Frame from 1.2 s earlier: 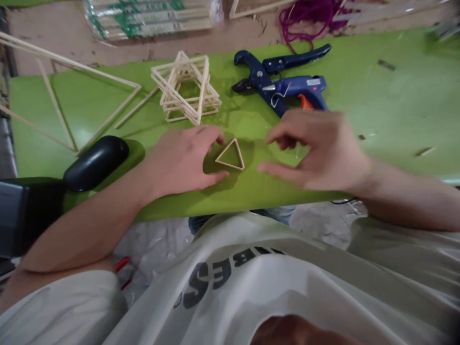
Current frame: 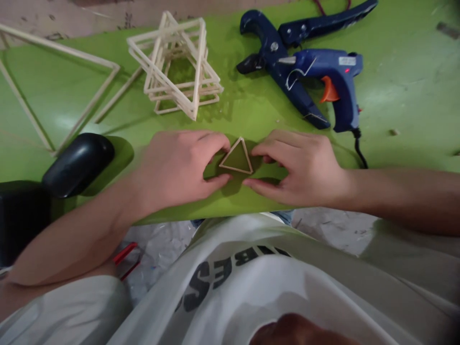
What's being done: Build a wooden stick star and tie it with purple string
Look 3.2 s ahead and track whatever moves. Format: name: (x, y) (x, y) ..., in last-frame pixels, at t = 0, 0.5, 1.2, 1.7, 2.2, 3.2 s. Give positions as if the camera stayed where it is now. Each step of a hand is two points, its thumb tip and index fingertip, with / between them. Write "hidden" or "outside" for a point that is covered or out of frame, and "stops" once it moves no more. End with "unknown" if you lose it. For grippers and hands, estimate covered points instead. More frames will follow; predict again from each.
small wooden stick triangle: (237, 159) (239, 159) (232, 161) (229, 163) stops
left hand: (222, 170)/(224, 156) (209, 172)/(213, 156) (209, 174)/(215, 157) (208, 174)/(214, 158) (206, 178)/(213, 161) (206, 180)/(213, 155)
right hand: (248, 178)/(254, 161) (252, 176)/(253, 158) (249, 183)/(243, 158) (250, 184)/(243, 161) (249, 185)/(244, 164) (259, 140)/(252, 141)

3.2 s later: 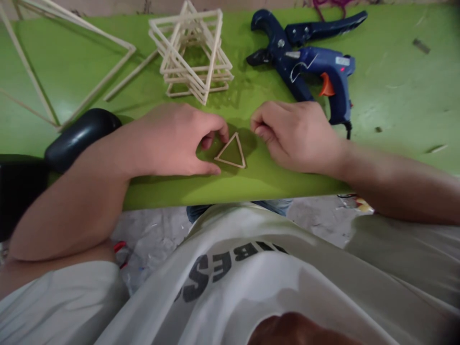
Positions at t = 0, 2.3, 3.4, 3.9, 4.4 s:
small wooden stick triangle: (233, 153) (256, 141) stops
left hand: (210, 167)/(217, 143) (248, 147)/(260, 133) (247, 124)/(253, 107) (260, 89)/(268, 77) (192, 35)/(182, 47)
right hand: (262, 129)/(255, 131) (345, 116)/(330, 124) (304, 124)/(298, 128) (277, 127)/(269, 133) (329, 50)/(313, 40)

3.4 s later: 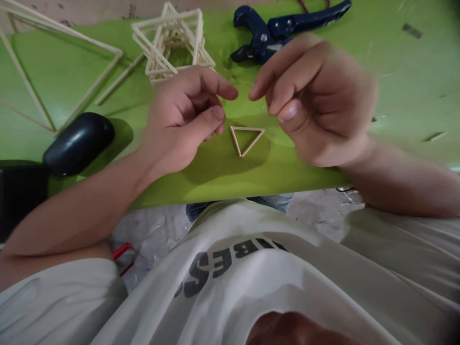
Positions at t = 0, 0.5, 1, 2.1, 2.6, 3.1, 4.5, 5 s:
blue hot glue gun: (305, 55) (305, 55) (305, 55) (305, 55) (305, 55) (305, 55) hidden (386, 54)
left hand: (230, 119)/(235, 103) (231, 83)/(241, 71) (150, 34)/(152, 47) (226, 112)/(217, 119) (222, 112)/(216, 117) (216, 115)/(213, 118) stops
right hand: (278, 116)/(275, 121) (256, 121)/(250, 127) (306, 41)/(290, 33) (242, 127)/(238, 131) unknown

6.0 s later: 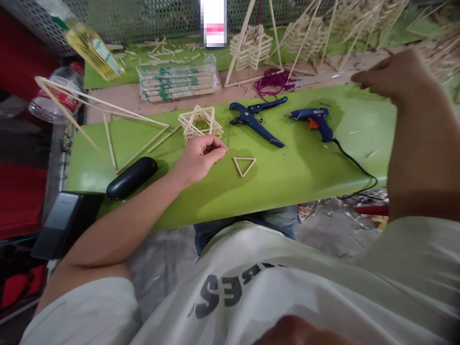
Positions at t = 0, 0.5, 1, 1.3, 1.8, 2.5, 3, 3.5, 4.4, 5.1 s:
LED string lights with white battery box: (359, 80) (264, 100) (227, 141) (226, 149) (226, 154) (227, 155) (227, 156) (225, 156) (224, 151) (227, 159)
left hand: (228, 153)/(224, 155) (229, 149)/(226, 145) (228, 143)/(225, 136) (232, 148)/(225, 139) (228, 148)/(227, 138) (235, 162)/(229, 147) (227, 157)/(230, 136) (231, 153)/(227, 147) (230, 150)/(226, 146) (234, 156)/(229, 150)
right hand: (346, 81)/(361, 89) (254, 112)/(264, 107) (228, 147)/(222, 138) (230, 149)/(219, 139) (229, 153)/(214, 133) (238, 148)/(231, 155) (237, 147)/(236, 150) (232, 149)/(232, 151) (232, 147)/(232, 149) (235, 145)/(234, 144)

